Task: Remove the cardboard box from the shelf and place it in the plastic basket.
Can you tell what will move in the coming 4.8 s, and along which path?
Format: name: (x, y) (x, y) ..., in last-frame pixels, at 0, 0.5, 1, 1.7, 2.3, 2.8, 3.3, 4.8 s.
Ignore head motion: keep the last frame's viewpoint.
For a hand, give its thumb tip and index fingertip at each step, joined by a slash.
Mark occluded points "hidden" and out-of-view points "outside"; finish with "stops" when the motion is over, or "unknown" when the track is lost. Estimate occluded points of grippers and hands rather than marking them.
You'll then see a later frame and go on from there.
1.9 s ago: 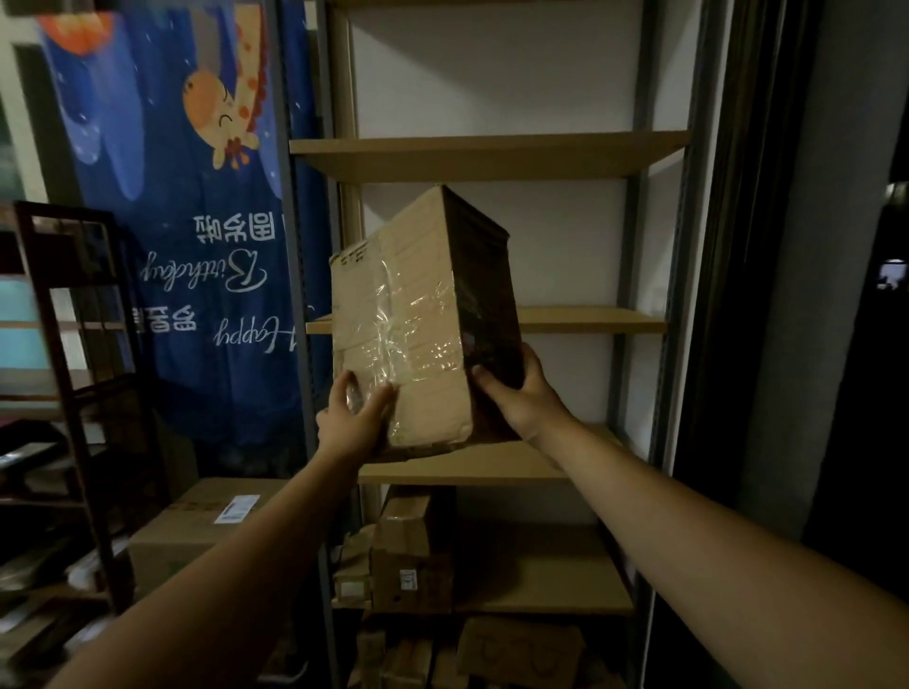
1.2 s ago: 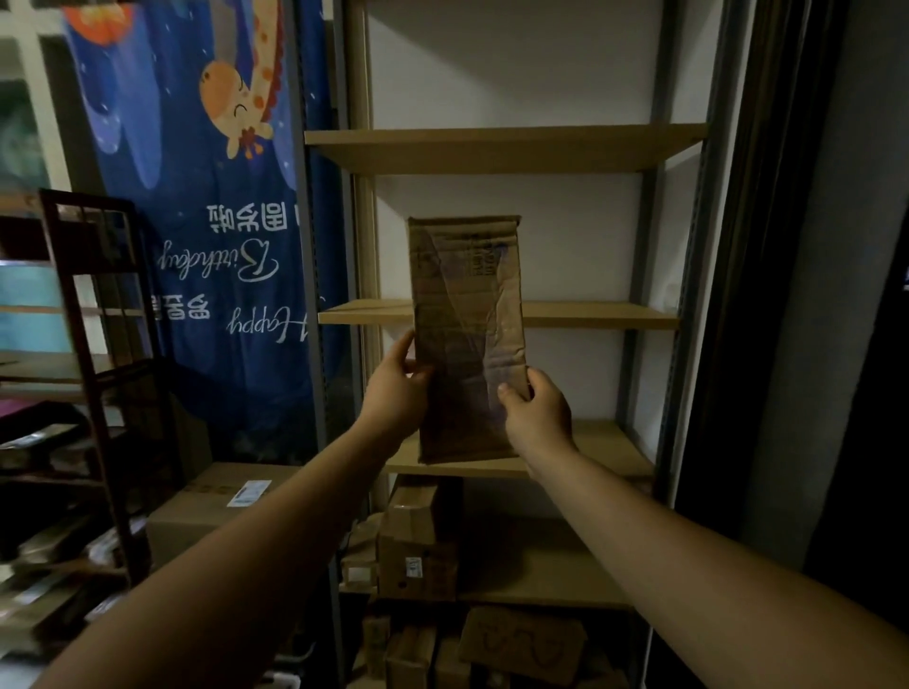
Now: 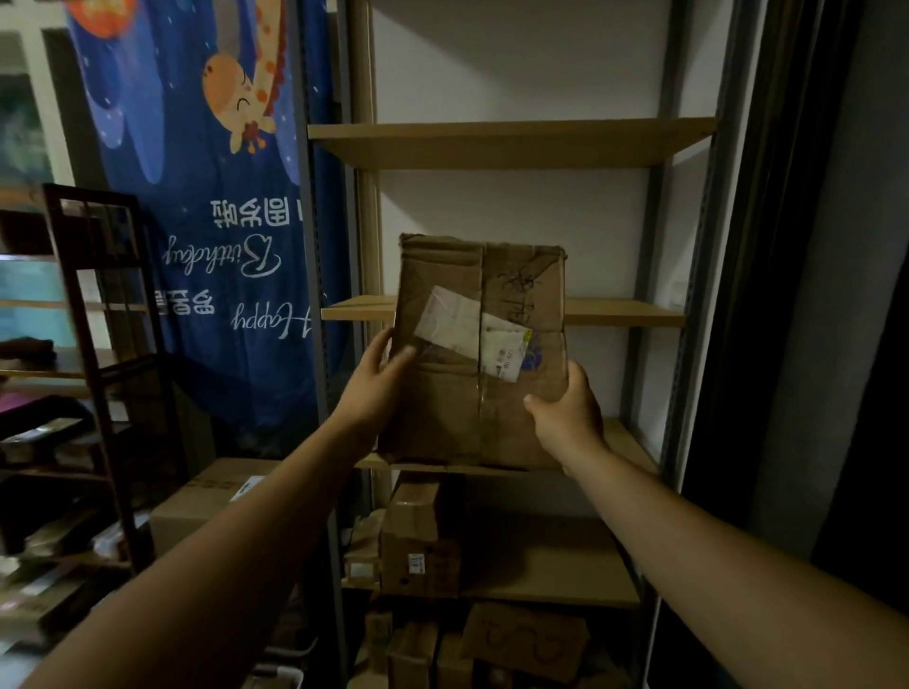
large taped cardboard box with handwriting: (480, 352) (468, 338) (469, 319) (257, 502) (183, 555) (189, 606) outside outside
left hand: (418, 344)/(411, 326) (404, 379)/(373, 309) (389, 384)/(358, 306) (159, 561)/(142, 496) (99, 585)/(94, 550) (117, 627)/(130, 606) outside/(164, 686) (200, 637)/(231, 599)
right hand: (524, 394)/(561, 355) (528, 384)/(557, 323) (551, 386)/(583, 317) (303, 546)/(333, 485) (207, 574)/(241, 531) (199, 627)/(237, 590) outside (258, 682)/(306, 673)

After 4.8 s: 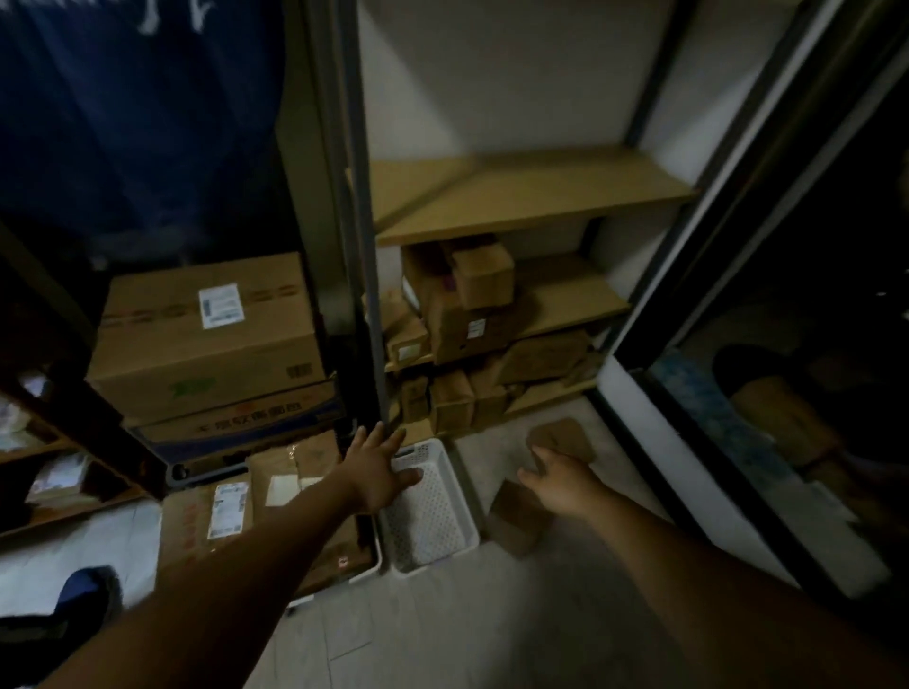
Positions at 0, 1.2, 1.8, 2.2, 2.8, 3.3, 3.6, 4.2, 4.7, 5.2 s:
flat cardboard box with white label and round stamp: (517, 517) (517, 517) (523, 513) (517, 499) (557, 388) (628, 256) (719, 140) (825, 20) (807, 14) (822, 21)
left hand: (420, 464)/(401, 420) (568, 455)/(529, 445) (537, 501)/(529, 503) (542, 506)/(524, 498) (607, 401)/(564, 383) (693, 278)/(640, 231) (802, 158)/(774, 100) (908, 41)/(873, 20) (868, 42)/outside outside
right hand: (515, 469)/(531, 444) (622, 434)/(610, 410) (544, 499)/(540, 476) (545, 502)/(542, 486) (613, 401)/(603, 359) (697, 280)/(699, 225) (781, 185)/(793, 111) outside/(866, 40) outside/(869, 12) (886, 81)/outside

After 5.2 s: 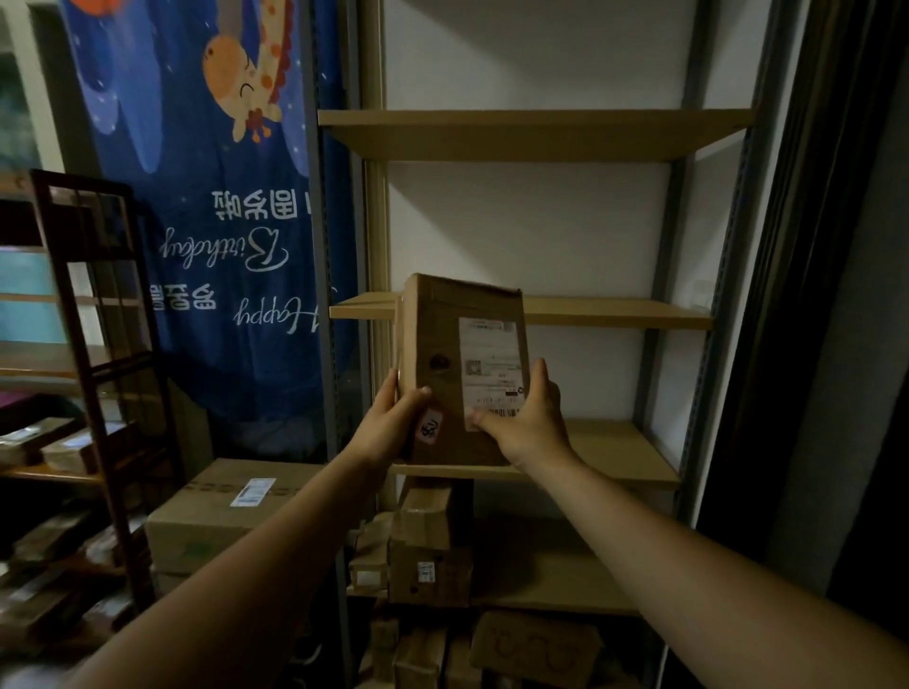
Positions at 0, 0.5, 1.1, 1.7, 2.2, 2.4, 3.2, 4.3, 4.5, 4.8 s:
flat cardboard box with white label and round stamp: (463, 369) (442, 347) (434, 333) (299, 466) (227, 508) (276, 527) outside outside outside outside
left hand: (429, 386)/(414, 358) (387, 363)/(401, 350) (362, 373)/(382, 335) (224, 494)/(251, 465) (135, 506)/(164, 500) (197, 517)/(223, 513) outside outside outside outside
right hand: (468, 408)/(528, 352) (503, 366)/(488, 338) (513, 382)/(502, 339) (360, 490)/(348, 472) (244, 525)/(250, 510) (289, 536)/(295, 529) outside outside outside outside

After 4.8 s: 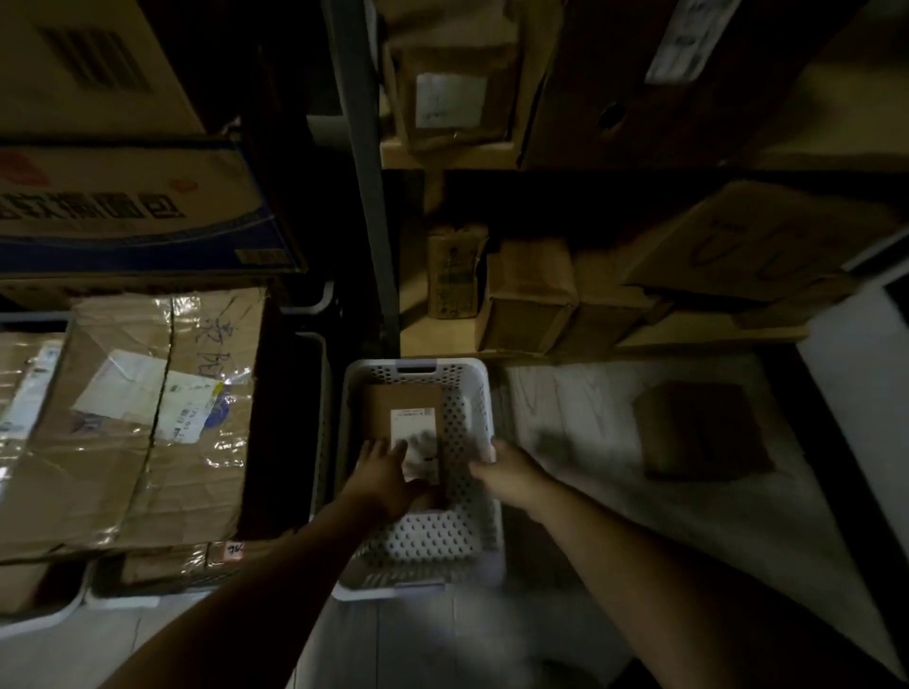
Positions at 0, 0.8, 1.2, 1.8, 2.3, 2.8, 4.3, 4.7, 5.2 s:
small cardboard box with red-marked label: (700, 429) (700, 429) (700, 429) (700, 429) (713, 432) (726, 418) hidden hidden hidden
left hand: (430, 471)/(398, 428) outside/(802, 256) outside (810, 414)/(736, 383) (735, 441)/(735, 438) (761, 428)/(706, 400) unknown
right hand: (468, 461)/(469, 449) outside outside (875, 413)/(860, 373) (751, 446)/(738, 438) (785, 433)/(779, 405) unknown

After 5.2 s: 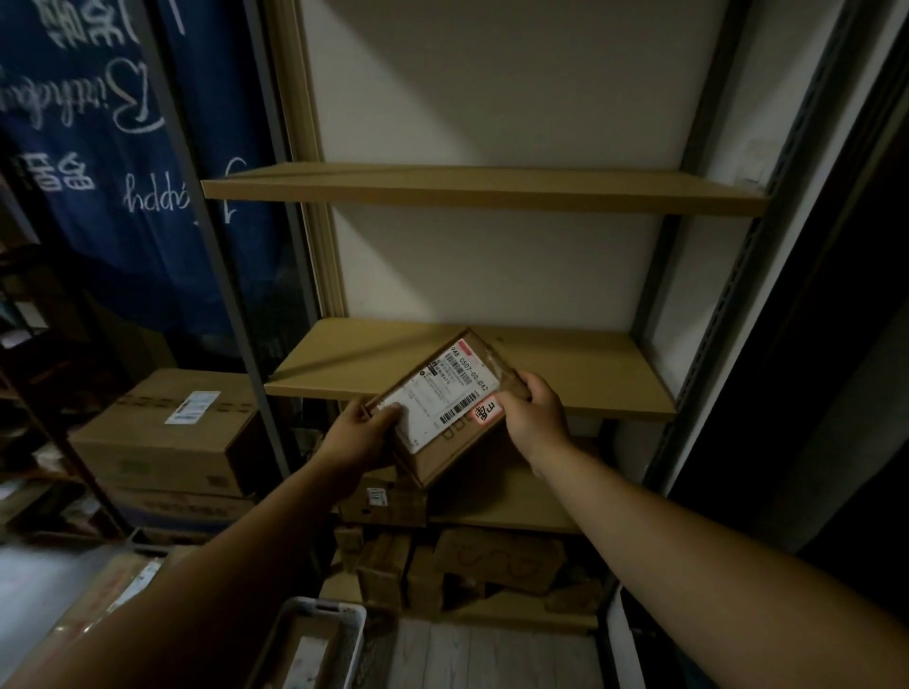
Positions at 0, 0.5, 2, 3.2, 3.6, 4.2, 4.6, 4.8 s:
small cardboard box with red-marked label: (445, 406) (464, 394) (246, 553) (291, 634) stops
left hand: (400, 404)/(386, 395) (428, 424)/(423, 404) (199, 554)/(209, 541) (267, 666)/(272, 624) (270, 643)/(272, 614) (225, 547)/(235, 515) (248, 466)/(264, 442) (314, 439)/(313, 428)
right hand: (499, 390)/(498, 378) (476, 410)/(489, 379) (257, 558)/(264, 535) (294, 650)/(316, 622) (298, 637)/(323, 618) (278, 544)/(299, 533) (307, 467)/(344, 454) (351, 442)/(383, 435)

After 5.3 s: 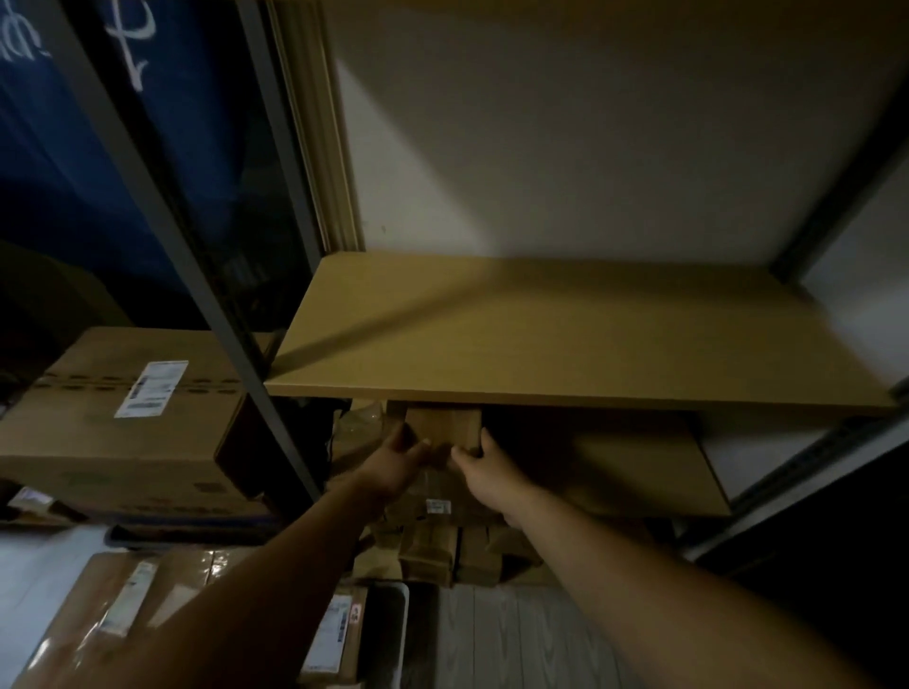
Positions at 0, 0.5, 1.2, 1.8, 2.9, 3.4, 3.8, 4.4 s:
long narrow cardboard box: (443, 438) (433, 470) (408, 676) outside hidden hidden hidden hidden
left hand: (432, 439)/(414, 428) (404, 514)/(396, 485) outside unknown
right hand: (458, 439)/(482, 423) (455, 513)/(481, 475) outside unknown

